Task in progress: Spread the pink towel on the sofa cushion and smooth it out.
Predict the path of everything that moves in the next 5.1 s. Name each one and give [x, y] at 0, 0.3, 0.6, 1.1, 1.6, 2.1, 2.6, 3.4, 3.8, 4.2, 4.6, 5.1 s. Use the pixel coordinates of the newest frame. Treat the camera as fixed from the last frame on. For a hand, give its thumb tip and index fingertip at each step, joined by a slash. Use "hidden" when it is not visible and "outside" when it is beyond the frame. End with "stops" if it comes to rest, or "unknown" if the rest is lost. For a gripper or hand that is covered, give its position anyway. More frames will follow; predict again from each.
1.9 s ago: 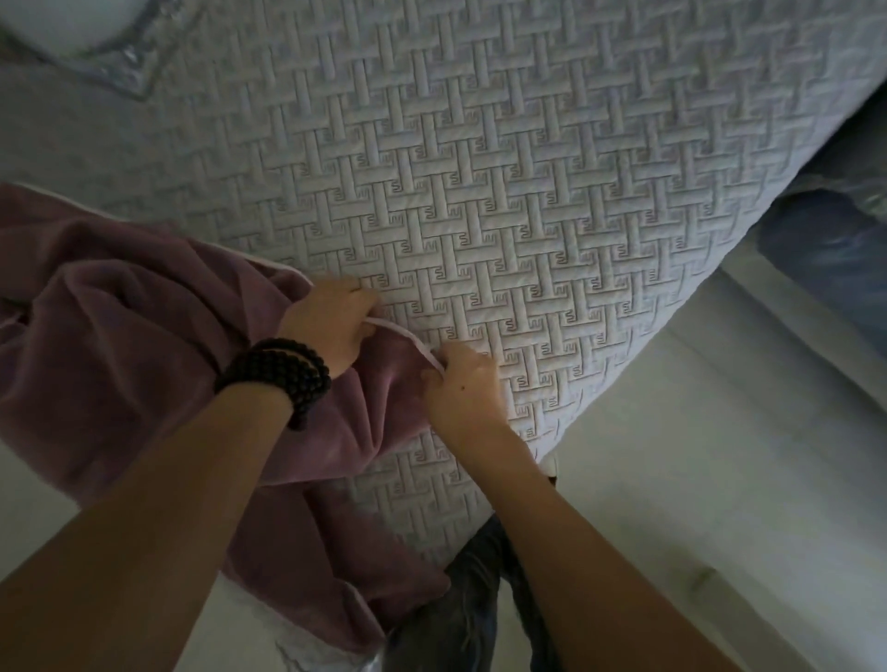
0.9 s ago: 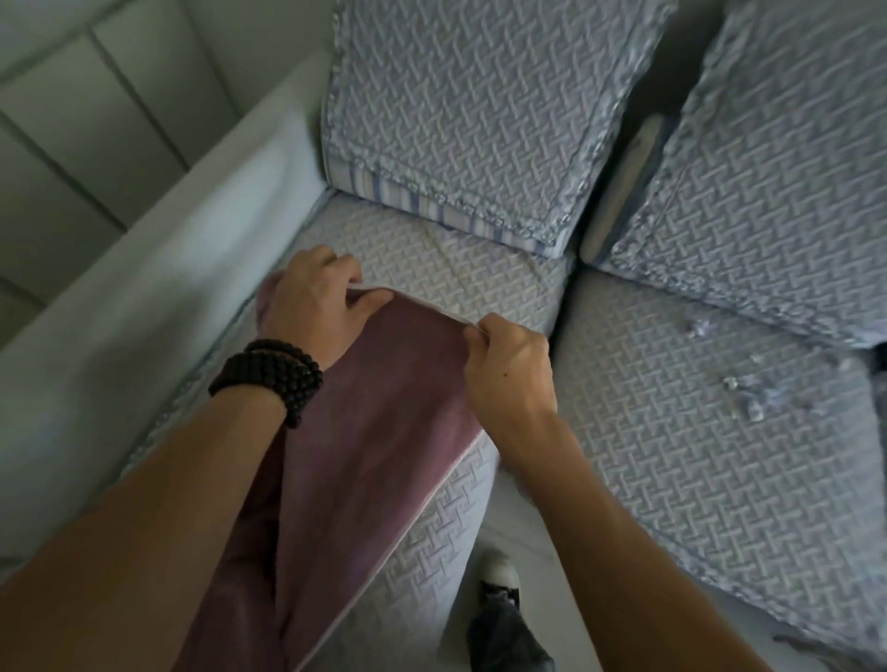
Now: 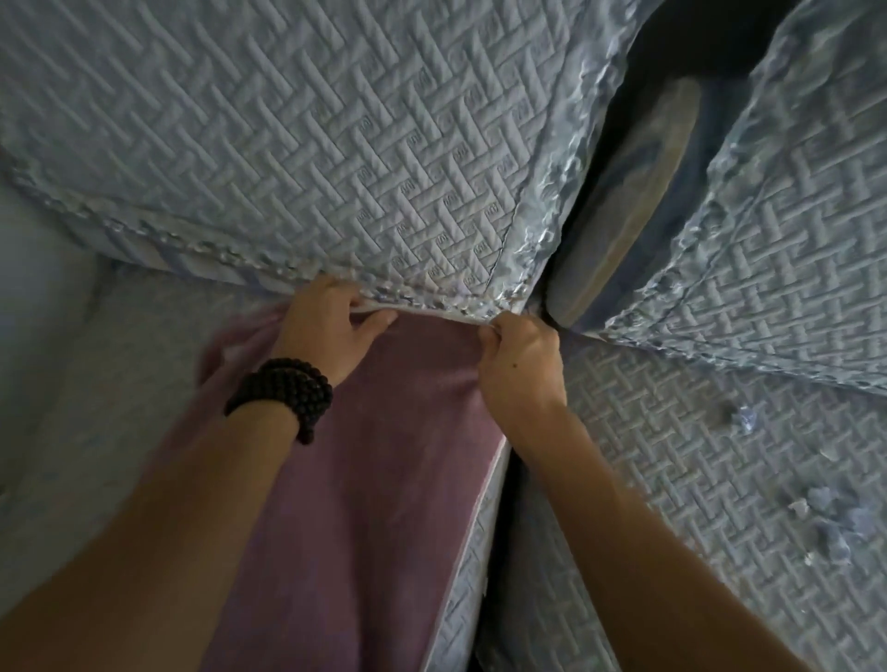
pink towel: [367, 485] [369, 449] [344, 450] [252, 455] [222, 470] [185, 455] [213, 465] [166, 429] [157, 403] [148, 416] [150, 412] [155, 415]
left hand: [394, 311]/[363, 312] [406, 336]/[376, 336] [385, 343]/[363, 326] [162, 349]/[169, 342] [187, 380]/[161, 345] [65, 333]/[49, 331] [113, 396]/[119, 375] [48, 349]/[53, 355] [98, 334]/[72, 299] [106, 335]/[101, 310] [101, 328]/[72, 284] [93, 315]/[88, 283]
right hand: [495, 326]/[497, 347] [480, 347]/[478, 351] [439, 359]/[481, 337] [228, 334]/[236, 326] [188, 329]/[169, 351] [150, 285]/[127, 295] [171, 356]/[169, 366] [118, 314]/[127, 316] [127, 304]/[127, 284] [127, 316]/[126, 285] stops

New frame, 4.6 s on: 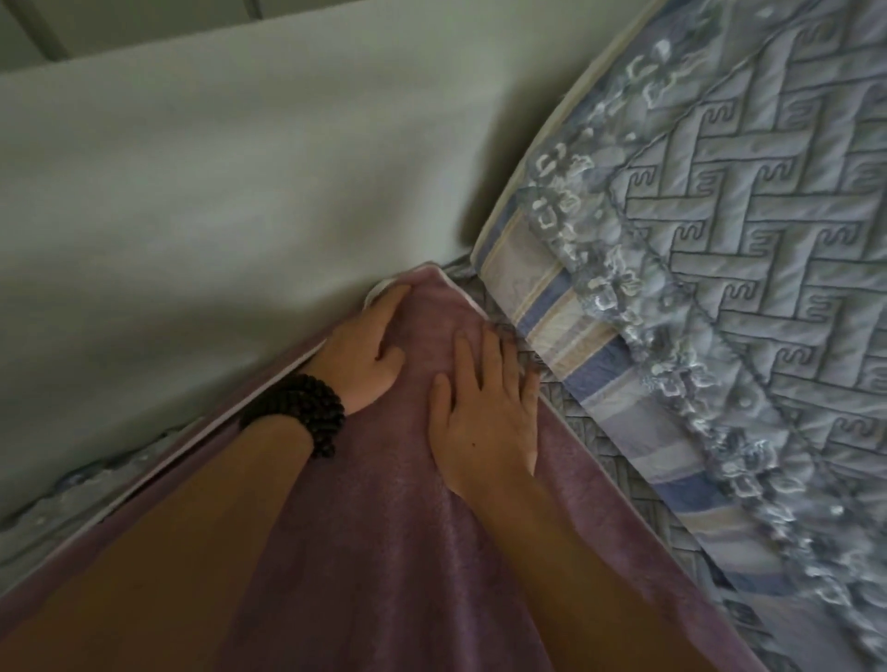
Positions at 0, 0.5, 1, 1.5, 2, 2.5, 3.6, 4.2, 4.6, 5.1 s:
pink towel: [381, 540] [379, 546] [269, 659] outside outside outside hidden outside hidden hidden
left hand: [396, 348]/[416, 279] [398, 324]/[421, 283] [193, 491]/[192, 421] outside outside outside unknown
right hand: [443, 373]/[468, 325] [444, 371]/[468, 324] [312, 417]/[326, 360] [18, 572]/[8, 545] outside outside outside outside unknown

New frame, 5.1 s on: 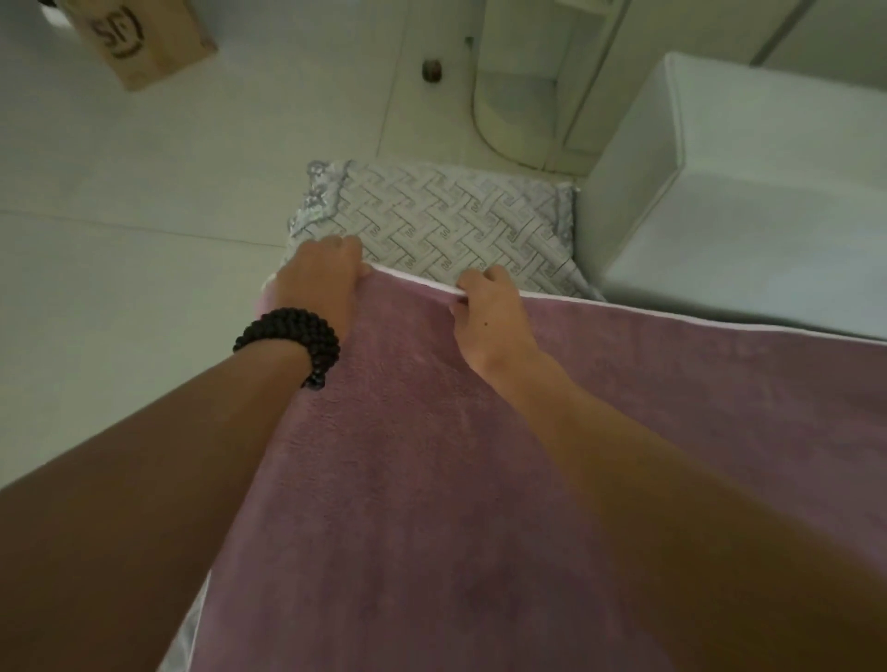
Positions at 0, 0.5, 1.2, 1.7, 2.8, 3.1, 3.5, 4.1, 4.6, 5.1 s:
pink towel: [513, 492] [506, 493] outside outside outside outside outside outside outside outside
left hand: [356, 256]/[348, 273] [393, 360]/[387, 310] [327, 657]/[322, 571] outside outside outside outside outside outside outside
right hand: [467, 295]/[464, 294] [433, 336]/[436, 292] [361, 652]/[373, 573] outside outside outside outside outside outside outside

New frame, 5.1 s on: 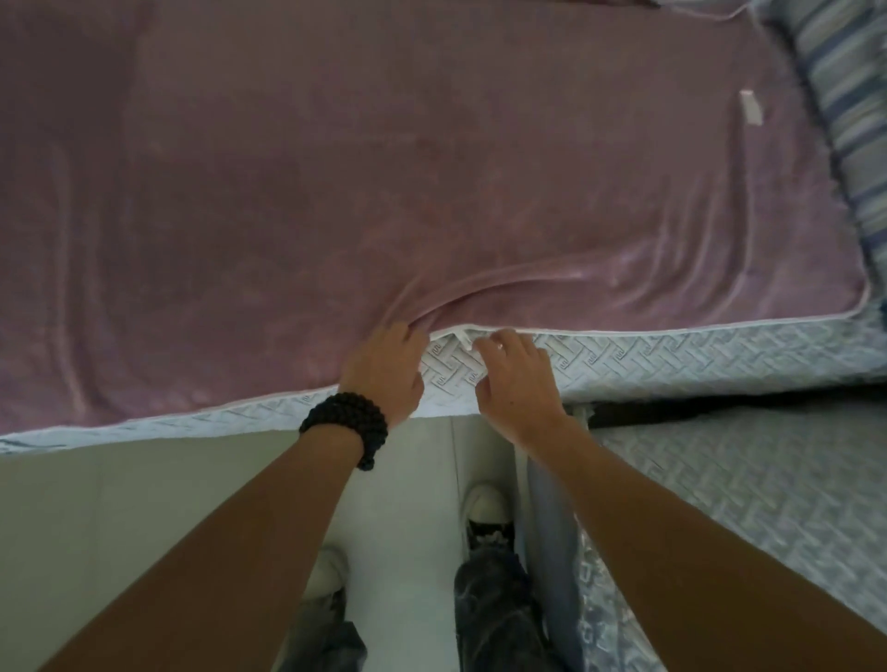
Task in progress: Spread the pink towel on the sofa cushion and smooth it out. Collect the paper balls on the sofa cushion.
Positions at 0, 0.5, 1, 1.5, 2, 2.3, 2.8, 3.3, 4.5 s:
pink towel: [402, 180] [451, 195] [509, 182] [605, 194] [619, 188] [672, 180] stops
left hand: [419, 371]/[423, 343] [426, 369]/[435, 361] [479, 367]/[485, 353] [635, 336]/[638, 309] [646, 362]/[648, 353] [657, 304]/[661, 269] [714, 313]/[716, 266] [723, 319]/[725, 264] outside
right hand: [490, 379]/[476, 344] [517, 356]/[505, 338] [588, 379]/[571, 355] [688, 336]/[678, 301] [700, 345]/[687, 321] [704, 289]/[706, 256] [773, 311]/[803, 290] [758, 298]/[791, 277] outside

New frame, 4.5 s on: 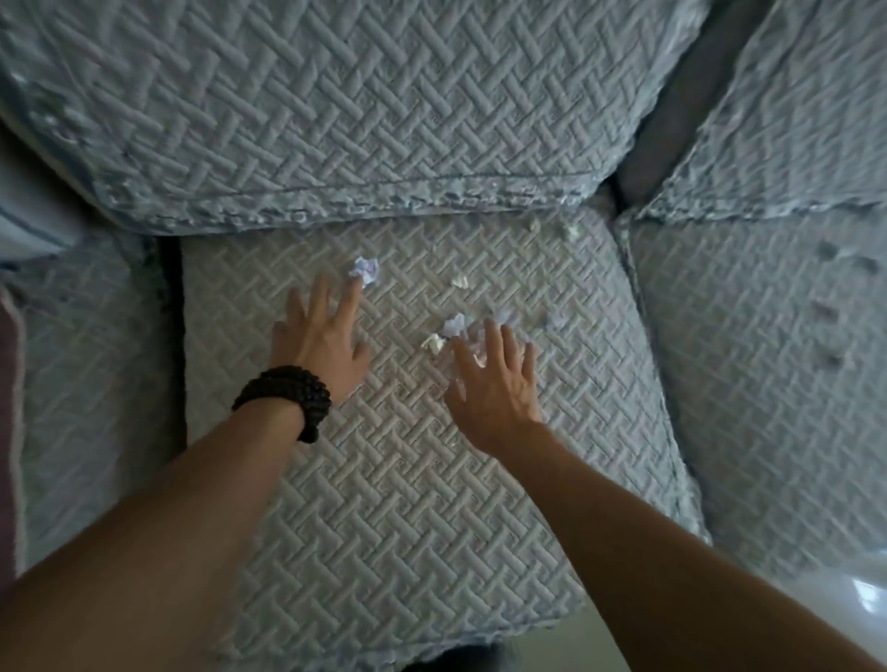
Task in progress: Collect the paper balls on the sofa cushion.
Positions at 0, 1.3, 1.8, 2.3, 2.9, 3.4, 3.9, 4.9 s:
bunch of crumpled paper scraps: [455, 335] [487, 353] [523, 332] [558, 313] [542, 296] hidden hidden hidden
left hand: [363, 340]/[355, 276] [435, 360]/[415, 398] [503, 294]/[487, 339] [520, 245]/[527, 226] [521, 300]/[519, 279] [484, 334]/[466, 367] [706, 325]/[684, 359] [825, 325]/[814, 316]
right hand: [450, 380]/[458, 330] [486, 350]/[489, 369] [585, 309]/[581, 331] [568, 246]/[563, 241] [550, 299]/[548, 273] [524, 335]/[525, 341] [813, 369]/[810, 398] [821, 362]/[814, 366]

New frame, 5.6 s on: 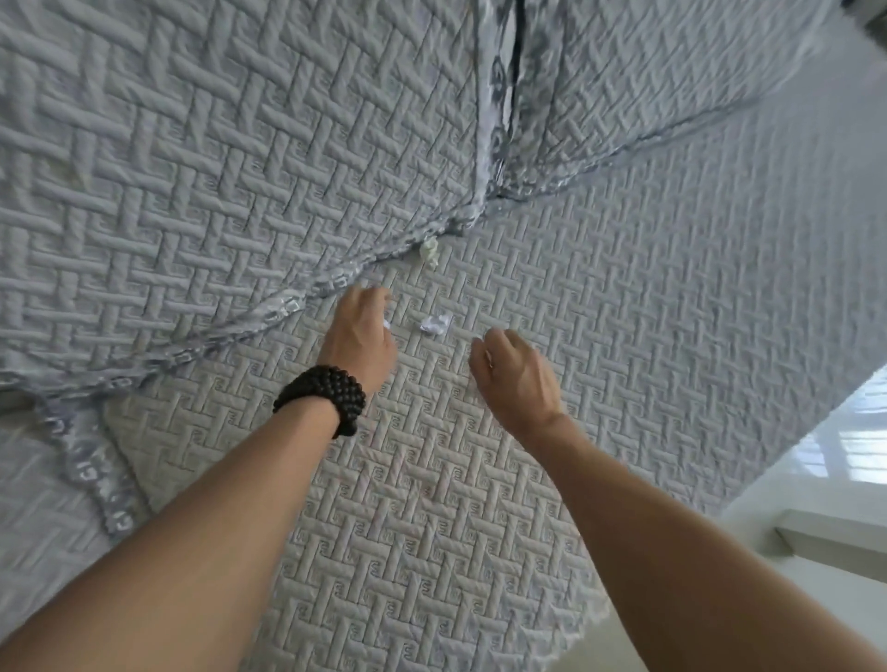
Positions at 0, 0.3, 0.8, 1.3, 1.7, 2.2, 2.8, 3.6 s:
lilac paper ball: [488, 355] [484, 383] hidden hidden hidden hidden hidden hidden
left hand: [378, 329]/[388, 298] [437, 349]/[442, 329] [412, 341]/[396, 344] [429, 262]/[432, 250] [477, 318]/[453, 341] [366, 334]/[352, 334] [421, 311]/[412, 333] outside
right hand: [482, 339]/[492, 363] [470, 386]/[471, 375] [504, 387]/[505, 378] [488, 305]/[500, 330] [488, 311]/[500, 331] [484, 309]/[493, 332] [490, 312]/[496, 337] outside

